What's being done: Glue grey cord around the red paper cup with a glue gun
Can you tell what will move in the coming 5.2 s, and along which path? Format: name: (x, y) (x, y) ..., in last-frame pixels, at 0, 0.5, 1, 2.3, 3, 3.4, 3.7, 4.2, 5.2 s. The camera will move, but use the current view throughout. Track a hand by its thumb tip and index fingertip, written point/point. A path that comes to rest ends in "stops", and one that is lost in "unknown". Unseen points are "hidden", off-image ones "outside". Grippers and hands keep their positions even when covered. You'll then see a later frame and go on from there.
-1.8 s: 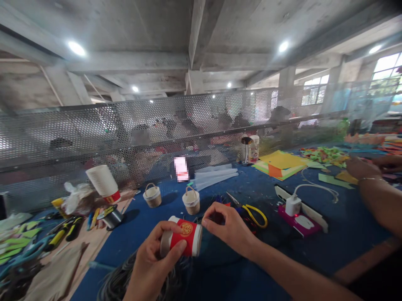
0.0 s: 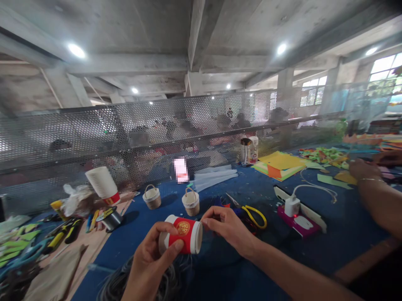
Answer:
left hand: (182, 237)/(173, 235) (180, 236)/(172, 232) (185, 240)/(171, 215) (188, 237)/(180, 227) (189, 238)/(179, 228) (188, 238)/(180, 229) (189, 237)/(180, 227) (186, 234)/(179, 227) (180, 225)/(180, 220)
right hand: (203, 222)/(202, 226) (202, 222)/(199, 224) (205, 220)/(198, 218) (202, 225)/(202, 226) (201, 225)/(202, 226) (200, 228)/(203, 228) (203, 226)/(203, 225) (198, 233)/(199, 219) (203, 218)/(203, 223)

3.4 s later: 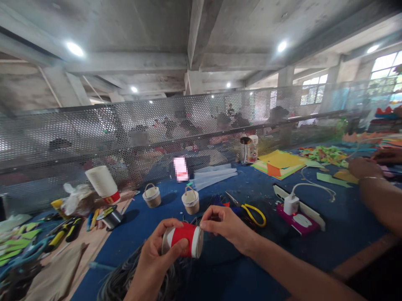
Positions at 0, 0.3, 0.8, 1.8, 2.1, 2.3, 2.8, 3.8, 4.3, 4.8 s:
red and white paper cup: (183, 239) (184, 238) (184, 238) (182, 235) (179, 231) (180, 227) (177, 227) (172, 225) stops
blue glue gun: hidden (234, 210) (234, 210) (234, 210) (234, 210) (234, 210) (234, 210) (234, 210) (224, 210) (224, 196)
left hand: (187, 236)/(179, 228) (188, 235)/(180, 225) (186, 232)/(179, 225) (179, 223)/(179, 218) (178, 223)/(172, 211) (178, 223)/(170, 208) unknown
right hand: (200, 226)/(203, 226) (202, 224)/(203, 223) (198, 231)/(198, 218) (202, 216)/(202, 222) (200, 226)/(199, 223) (198, 235)/(198, 225) (199, 238)/(200, 231) (231, 195)/(227, 195) (229, 216)/(225, 207) (229, 197)/(227, 191)

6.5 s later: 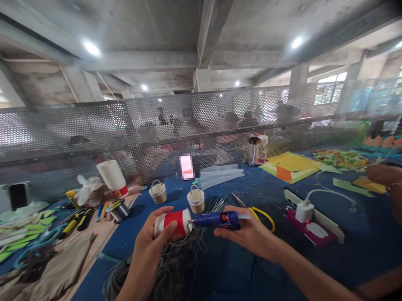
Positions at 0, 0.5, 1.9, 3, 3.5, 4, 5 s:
blue glue gun: (220, 220) (219, 223) (220, 219) (223, 215) (223, 213) (229, 191) (235, 202)
right hand: (216, 235)/(226, 230) (216, 234)/(228, 232) (218, 229)/(228, 228) (220, 225)/(230, 224) (220, 224)/(230, 222) (229, 200)/(225, 196) (241, 205)/(238, 196)

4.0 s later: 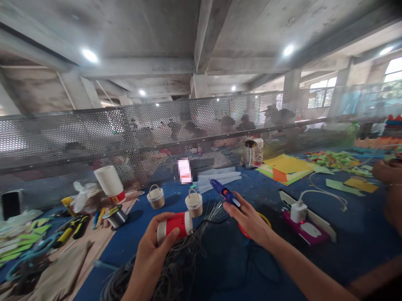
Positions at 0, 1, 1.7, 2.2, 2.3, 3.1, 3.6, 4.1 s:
red and white paper cup: (175, 227) (177, 229) (179, 233) (186, 240) (186, 241) stops
blue glue gun: (225, 194) (232, 204) (235, 206) stops
grey cord: (197, 234) (199, 235) (202, 231) (204, 227) stops
left hand: (179, 225)/(173, 216) (177, 225)/(173, 216) (184, 228)/(176, 220) (191, 237)/(184, 226) stops
right hand: (226, 203)/(222, 199) (238, 208)/(236, 199) (205, 229)/(206, 230) stops

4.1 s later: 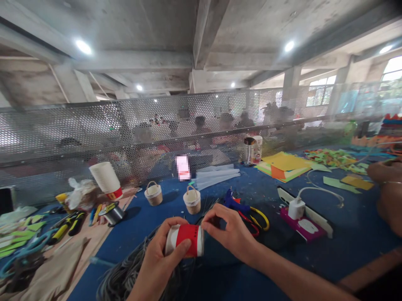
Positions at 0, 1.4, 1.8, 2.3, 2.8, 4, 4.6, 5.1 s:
left hand: (191, 235)/(184, 225) (188, 235)/(182, 225) (190, 236)/(183, 225) (186, 233)/(181, 224) (185, 231)/(179, 222) (189, 234)/(184, 215) (191, 236)/(184, 220) (190, 236)/(183, 221)

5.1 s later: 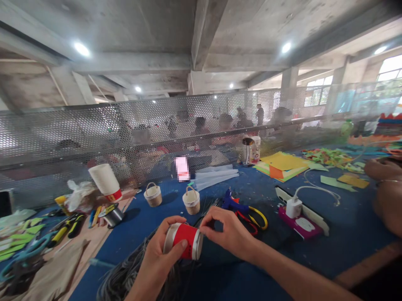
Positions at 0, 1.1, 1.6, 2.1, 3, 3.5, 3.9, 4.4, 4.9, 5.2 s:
red and white paper cup: (184, 241) (185, 243) (184, 242) (180, 237) (176, 235) (172, 231) (168, 228) stops
blue glue gun: (233, 204) (233, 204) (233, 204) (230, 203) (233, 180) (217, 205) (209, 228) stops
grey cord: (200, 229) (201, 230) (201, 230) (199, 243) (196, 241) (193, 239) (189, 239) stops
left hand: (190, 236)/(182, 221) (190, 239)/(183, 225) (187, 237)/(181, 224) (184, 233)/(178, 221) (182, 233)/(176, 219) (177, 224)/(170, 216) (173, 221)/(165, 214) stops
right hand: (203, 228)/(202, 231) (204, 229)/(204, 231) (204, 228)/(203, 230) (232, 207)/(234, 202) (230, 190)/(233, 184) (211, 218)/(209, 217) (207, 246)/(214, 240) (206, 243)/(215, 242) stops

